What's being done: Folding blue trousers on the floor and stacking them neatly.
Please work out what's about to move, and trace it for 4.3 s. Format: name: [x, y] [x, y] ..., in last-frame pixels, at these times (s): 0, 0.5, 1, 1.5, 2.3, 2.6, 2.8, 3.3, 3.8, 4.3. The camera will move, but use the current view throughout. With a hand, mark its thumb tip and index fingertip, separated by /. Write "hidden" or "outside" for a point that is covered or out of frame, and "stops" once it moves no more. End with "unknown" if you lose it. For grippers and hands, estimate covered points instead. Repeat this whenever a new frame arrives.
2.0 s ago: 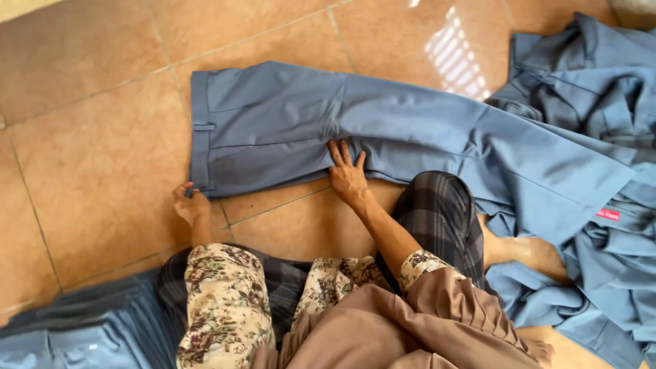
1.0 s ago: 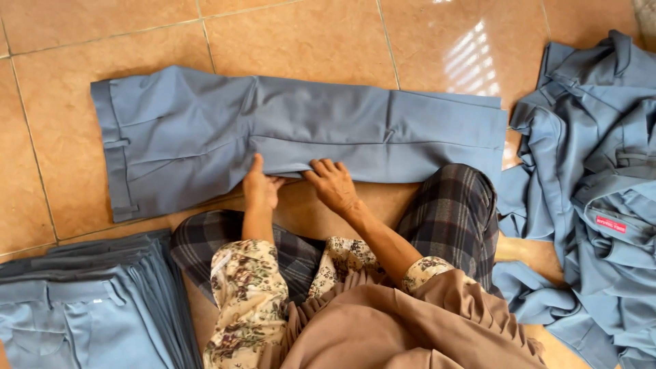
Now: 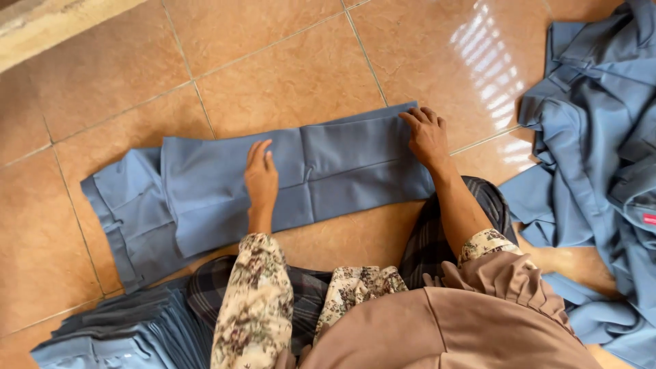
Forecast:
blue trousers: [266, 184] [274, 181] [277, 182] [270, 186] [303, 171] [343, 163] [351, 162] [304, 176] [295, 173] [310, 166]
left hand: [268, 153]/[270, 140] [277, 139]/[274, 138] [268, 138]/[267, 136] [305, 175]/[298, 158] [347, 181]/[337, 167] [407, 169]/[394, 148] [430, 165]/[417, 145] [294, 170]/[305, 170] [304, 193]/[286, 172] [325, 192]/[307, 166]
right hand: [415, 128]/[399, 115] [411, 129]/[415, 120] [423, 119]/[430, 93] [413, 153]/[439, 141] [448, 130]/[444, 113] [486, 127]/[479, 107] [483, 125]/[477, 104] [360, 161]/[359, 135] [409, 148]/[415, 136] [420, 143]/[416, 134]

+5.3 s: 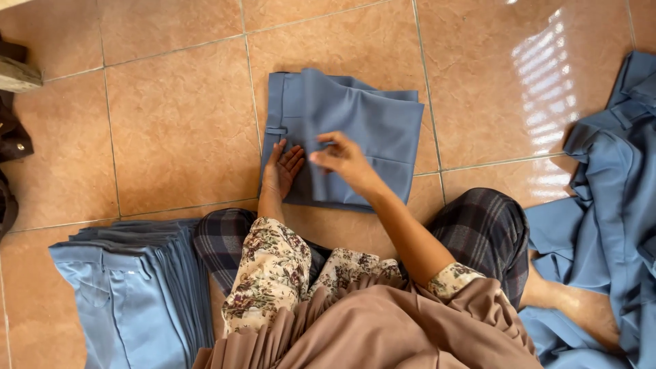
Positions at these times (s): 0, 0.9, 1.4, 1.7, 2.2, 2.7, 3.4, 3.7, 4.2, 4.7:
blue trousers: [346, 138] [335, 141] [330, 145] [337, 142] [334, 148] [346, 134] [372, 124] [365, 123] stops
left hand: [275, 144]/[283, 140] [276, 158]/[262, 154] [293, 148]/[272, 130] [295, 163]/[267, 163] [295, 175]/[281, 170] [328, 87]/[323, 59] [325, 155]/[319, 155] [312, 150]/[305, 155] [310, 149]/[303, 152] [317, 163]/[311, 162]
right hand: [312, 156]/[317, 139] [395, 162]/[406, 144] [391, 163]/[402, 143] [404, 158]/[413, 135] [392, 193]/[382, 156] [398, 179]/[392, 174] [420, 177]/[430, 172] [420, 178]/[428, 177] [423, 173]/[430, 174] [425, 171]/[431, 161]

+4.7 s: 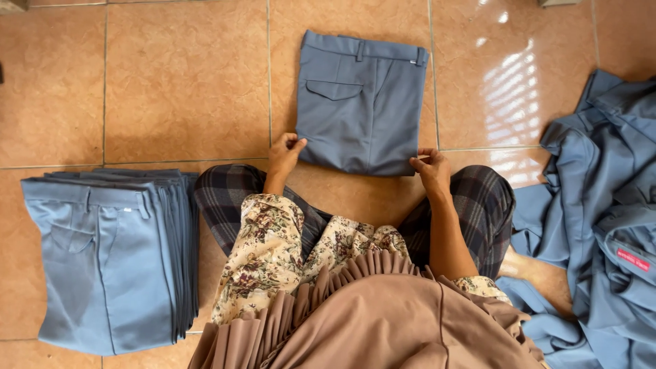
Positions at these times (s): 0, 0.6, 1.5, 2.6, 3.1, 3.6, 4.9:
blue trousers: [361, 105] [357, 114] [365, 119] [364, 110] [363, 118] [362, 123] [360, 128]
left hand: [305, 140]/[298, 139] [303, 148]/[286, 142] [307, 148]/[297, 152] [368, 158]/[366, 137] [407, 184]/[409, 161] [406, 194]/[419, 177] [358, 182]/[345, 182]
right hand: [412, 161]/[417, 153] [406, 177]/[411, 172] [416, 147]/[422, 142] [380, 158]/[389, 138] [428, 103]/[433, 98] [428, 87]/[431, 91] [408, 133]/[411, 138]

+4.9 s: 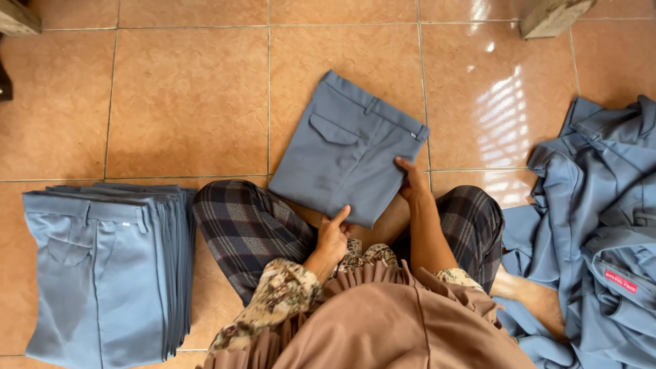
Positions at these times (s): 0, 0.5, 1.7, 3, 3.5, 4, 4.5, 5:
blue trousers: [351, 152] [363, 170] [85, 329] [91, 311] stops
blue trousers: [620, 292] [620, 292] [620, 292] [620, 292] [620, 292] [620, 292] [631, 347] [631, 349]
left hand: [349, 205]/[335, 205] [327, 224]/[329, 217] outside [191, 200]/[167, 189] [396, 167]/[389, 148] [544, 253]/[553, 235] [536, 285]/[548, 269] [515, 210]/[517, 202]
right hand: [398, 157]/[401, 161] [423, 135]/[421, 131] [120, 281]/[131, 246] [227, 197]/[217, 168] [408, 181]/[424, 156] [545, 257]/[579, 248] [572, 283]/[574, 278] [588, 283]/[598, 271]

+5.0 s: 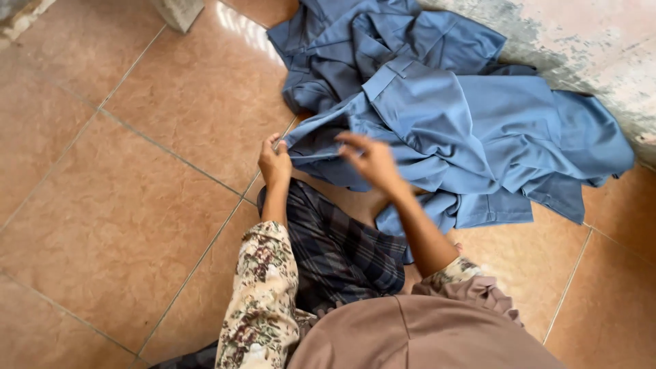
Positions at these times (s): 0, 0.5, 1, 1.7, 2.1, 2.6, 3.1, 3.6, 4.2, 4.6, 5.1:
blue trousers: [456, 128] [451, 138] [442, 151] [407, 157] [342, 165] [269, 194] [164, 266] [139, 296] [114, 318] [75, 365] [88, 348]
left hand: [283, 141]/[279, 134] [338, 182]/[330, 167] [302, 157]/[304, 154] [263, 161]/[249, 147] [164, 240]/[145, 229] [139, 312]/[121, 308] outside [150, 334]/[203, 322] outside outside [172, 332]/[166, 321]
right hand: [341, 152]/[336, 137] [372, 122]/[397, 103] [377, 82]/[383, 75] [291, 190]/[283, 178] [293, 175]/[285, 179] [240, 236]/[239, 234] [212, 294]/[210, 289] [200, 301]/[205, 302] [202, 293]/[203, 295] [207, 302]/[188, 297] [239, 217]/[240, 202]

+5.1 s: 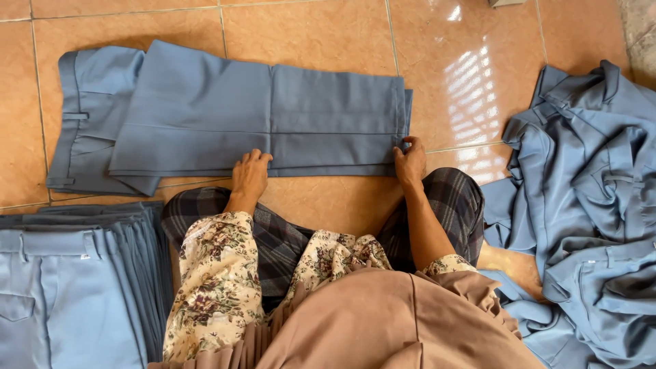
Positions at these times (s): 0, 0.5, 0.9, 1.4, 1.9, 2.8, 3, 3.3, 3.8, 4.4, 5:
blue trousers: [236, 120] [235, 121] [234, 121] [234, 117] [227, 121] [272, 133] [316, 143] [303, 148] [252, 146] [247, 140] [248, 142]
left hand: [264, 171]/[269, 159] [259, 165]/[261, 155] [261, 173]/[265, 167] [267, 177]/[267, 166] [269, 175]/[268, 166] [324, 169]/[316, 147] [372, 176]/[361, 150] [388, 164]/[381, 155] [279, 165]/[268, 155] [308, 165]/[300, 144] [285, 166]/[271, 147]
right hand: [395, 149]/[406, 141] [407, 152]/[411, 137] [405, 160]/[411, 142] [311, 189]/[307, 161] [393, 144]/[420, 132] [446, 131]/[467, 109] [501, 152]/[513, 117] [431, 148]/[478, 113] [327, 176]/[328, 154] [323, 167]/[326, 146] [379, 152]/[390, 134]

